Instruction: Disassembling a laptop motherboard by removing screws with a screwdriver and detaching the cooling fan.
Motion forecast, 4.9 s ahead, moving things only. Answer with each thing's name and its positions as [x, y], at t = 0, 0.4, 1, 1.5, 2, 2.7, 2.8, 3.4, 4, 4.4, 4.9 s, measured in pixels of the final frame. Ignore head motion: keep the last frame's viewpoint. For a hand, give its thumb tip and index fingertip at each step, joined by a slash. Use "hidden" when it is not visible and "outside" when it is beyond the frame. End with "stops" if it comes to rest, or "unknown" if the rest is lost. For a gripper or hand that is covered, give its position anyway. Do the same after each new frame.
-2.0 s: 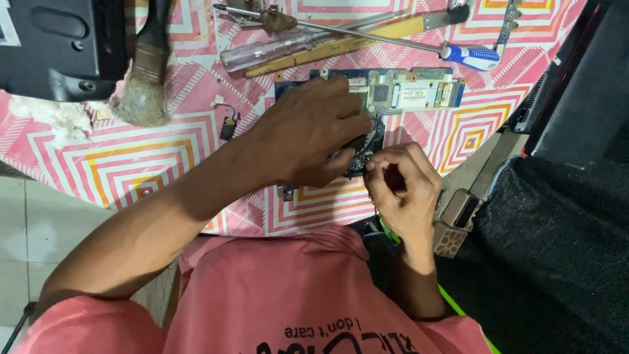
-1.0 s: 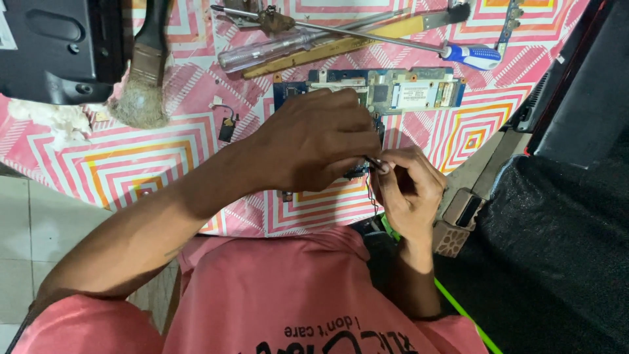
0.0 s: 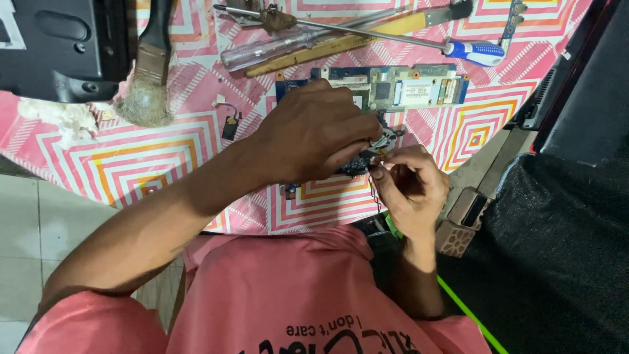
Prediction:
small laptop cooling fan with cable: [379, 141] [378, 136] [372, 129] [372, 129] [373, 127] [380, 135] [379, 133] [375, 128] stops
left hand: [362, 142]/[368, 134] [357, 144]/[367, 132] [361, 146]/[366, 136] [362, 145]/[366, 134] [363, 145]/[378, 128] [371, 139]/[397, 118] [371, 136]/[403, 117] [368, 130]/[392, 114] [371, 125]/[394, 110] stops
right hand: [375, 171]/[388, 162] [378, 166]/[380, 160] [375, 162]/[374, 152] [376, 161]/[378, 154] [378, 161]/[378, 153] [384, 159]/[395, 155] [379, 161]/[391, 159] [373, 155]/[380, 151] [377, 152]/[384, 150] [373, 149]/[384, 146] [385, 148]/[385, 141]

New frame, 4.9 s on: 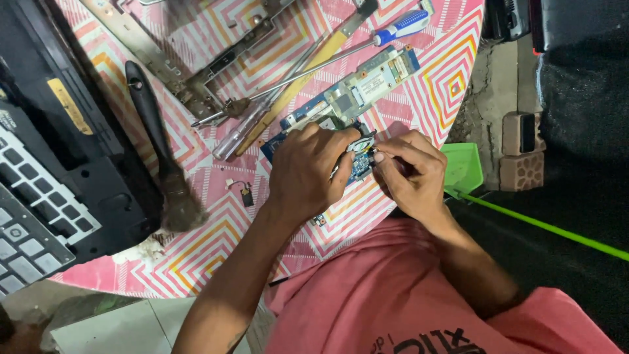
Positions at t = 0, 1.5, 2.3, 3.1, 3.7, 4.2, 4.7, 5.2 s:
left hand: [350, 150]/[359, 128] [350, 153]/[360, 130] [350, 149]/[359, 130] [347, 147]/[356, 129] [346, 147]/[356, 129] [345, 146]/[352, 126] [351, 138]/[348, 129] [349, 135]/[348, 126]
right hand: [377, 153]/[374, 148] [374, 157]/[378, 152] [368, 156]/[375, 147] [363, 154]/[370, 148] [364, 154]/[374, 151] [368, 157]/[371, 147] [375, 144]/[374, 137] [373, 142]/[376, 137]

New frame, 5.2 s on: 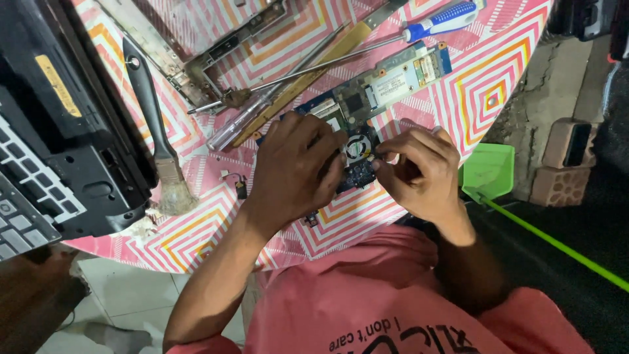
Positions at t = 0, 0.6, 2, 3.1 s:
right hand: [372, 157]/[377, 153] [367, 156]/[369, 156] [359, 161]/[367, 141] [370, 157]/[372, 139]

